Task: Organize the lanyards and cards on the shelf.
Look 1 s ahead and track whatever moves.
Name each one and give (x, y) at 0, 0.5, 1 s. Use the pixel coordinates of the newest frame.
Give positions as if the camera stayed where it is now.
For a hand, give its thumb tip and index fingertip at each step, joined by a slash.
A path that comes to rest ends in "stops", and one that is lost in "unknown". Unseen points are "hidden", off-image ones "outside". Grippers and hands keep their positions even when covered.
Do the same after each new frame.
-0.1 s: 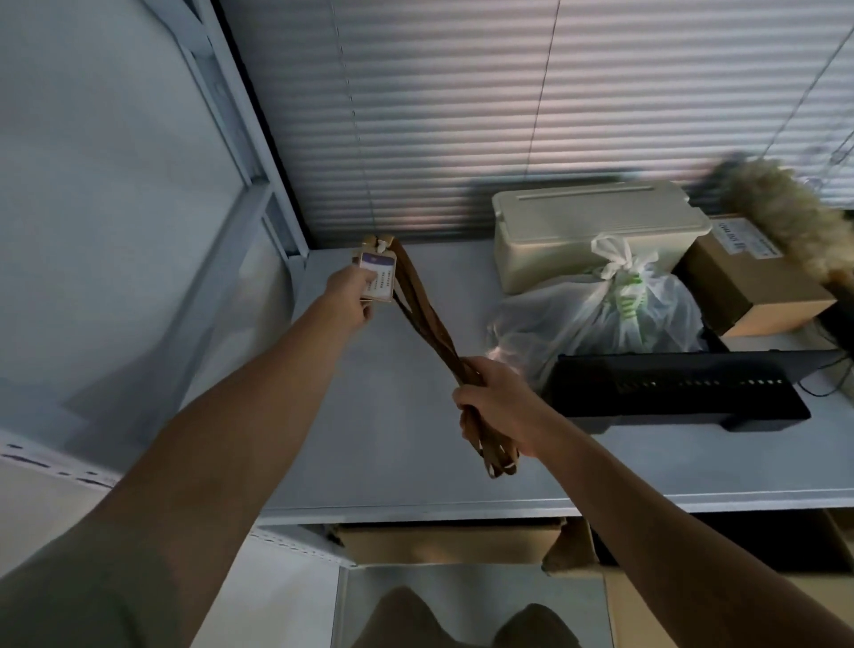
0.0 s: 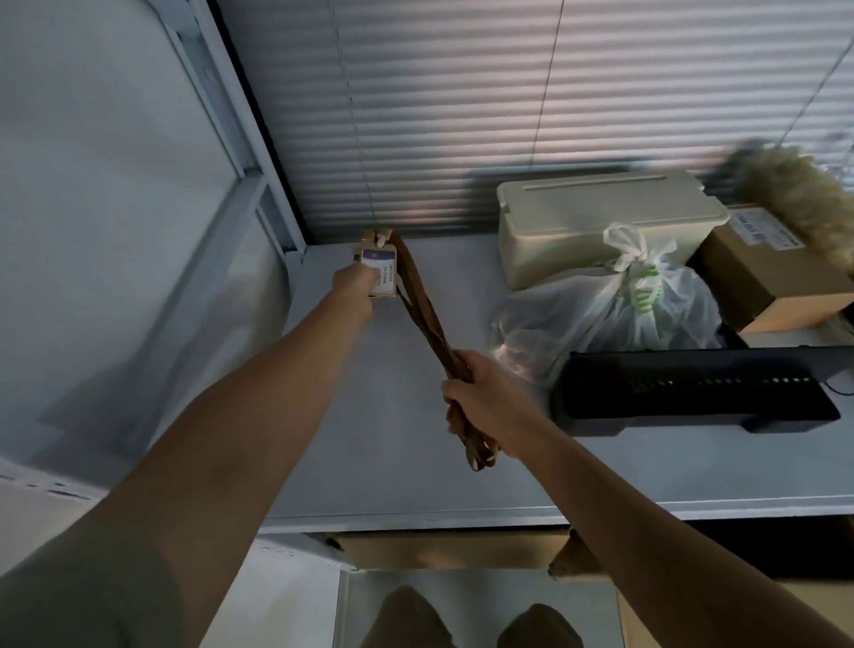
left hand: (377, 274)/(383, 272) (384, 281)/(352, 280) (385, 285)/(352, 284)
right hand: (446, 386)/(441, 365) (422, 408)/(433, 383) (430, 409)/(437, 395)

